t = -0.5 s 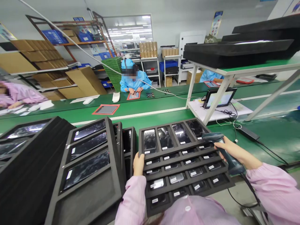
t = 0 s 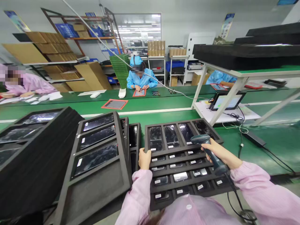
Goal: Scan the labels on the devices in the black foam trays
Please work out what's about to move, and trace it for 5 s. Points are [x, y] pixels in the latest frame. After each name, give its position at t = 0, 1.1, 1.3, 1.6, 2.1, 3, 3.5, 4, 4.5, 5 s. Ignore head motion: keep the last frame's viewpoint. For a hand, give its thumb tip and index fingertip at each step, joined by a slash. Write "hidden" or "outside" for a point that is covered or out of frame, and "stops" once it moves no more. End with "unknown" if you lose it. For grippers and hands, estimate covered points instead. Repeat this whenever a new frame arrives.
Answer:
dark handheld barcode scanner: [211, 152] [185, 159] [174, 162] [164, 161] [164, 165] [174, 172] [189, 173] [198, 171] [214, 167] [230, 163]
right hand: [200, 144]/[203, 141] [175, 152]/[179, 150] [165, 153]/[170, 151] [156, 154]/[160, 151] [155, 156]/[160, 153] [166, 164]/[170, 161] [180, 164]/[184, 160] [189, 162]/[192, 157] [204, 159]/[207, 156] [218, 156]/[220, 151]

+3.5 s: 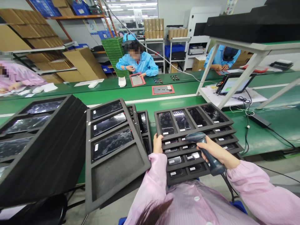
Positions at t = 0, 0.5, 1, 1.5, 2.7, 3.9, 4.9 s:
dark handheld barcode scanner: [205, 150] [214, 148] [229, 144] [244, 139] [253, 151] [206, 161] [184, 163]
right hand: [196, 143]/[199, 139] [205, 141]/[207, 137] [219, 137]/[221, 135] [232, 134]/[233, 130] [243, 144]/[243, 140] [197, 155]/[200, 150] [177, 158]/[181, 154]

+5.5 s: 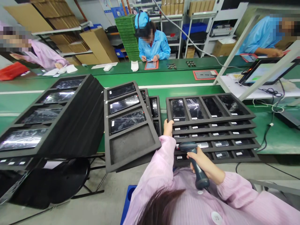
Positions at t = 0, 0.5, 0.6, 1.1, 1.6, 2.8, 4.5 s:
dark handheld barcode scanner: [195, 161] [195, 161] [196, 162] [223, 162] [242, 162] [280, 159] [280, 174]
right hand: [187, 153]/[191, 150] [188, 154]/[191, 150] [190, 153]/[193, 150] [213, 155]/[216, 151] [229, 152]/[232, 148] [269, 151]/[267, 146] [272, 168]/[259, 153]

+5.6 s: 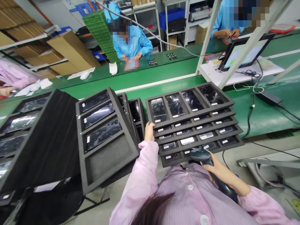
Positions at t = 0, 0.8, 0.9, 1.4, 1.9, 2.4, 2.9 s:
dark handheld barcode scanner: [212, 169] [204, 171] [196, 171] [181, 174] [229, 161] [259, 119] hidden
right hand: [202, 166]/[203, 151] [194, 167]/[196, 160] [186, 166]/[188, 161] [173, 167]/[178, 162] [215, 156]/[215, 148] [256, 119]/[254, 113] [233, 96]/[236, 93]

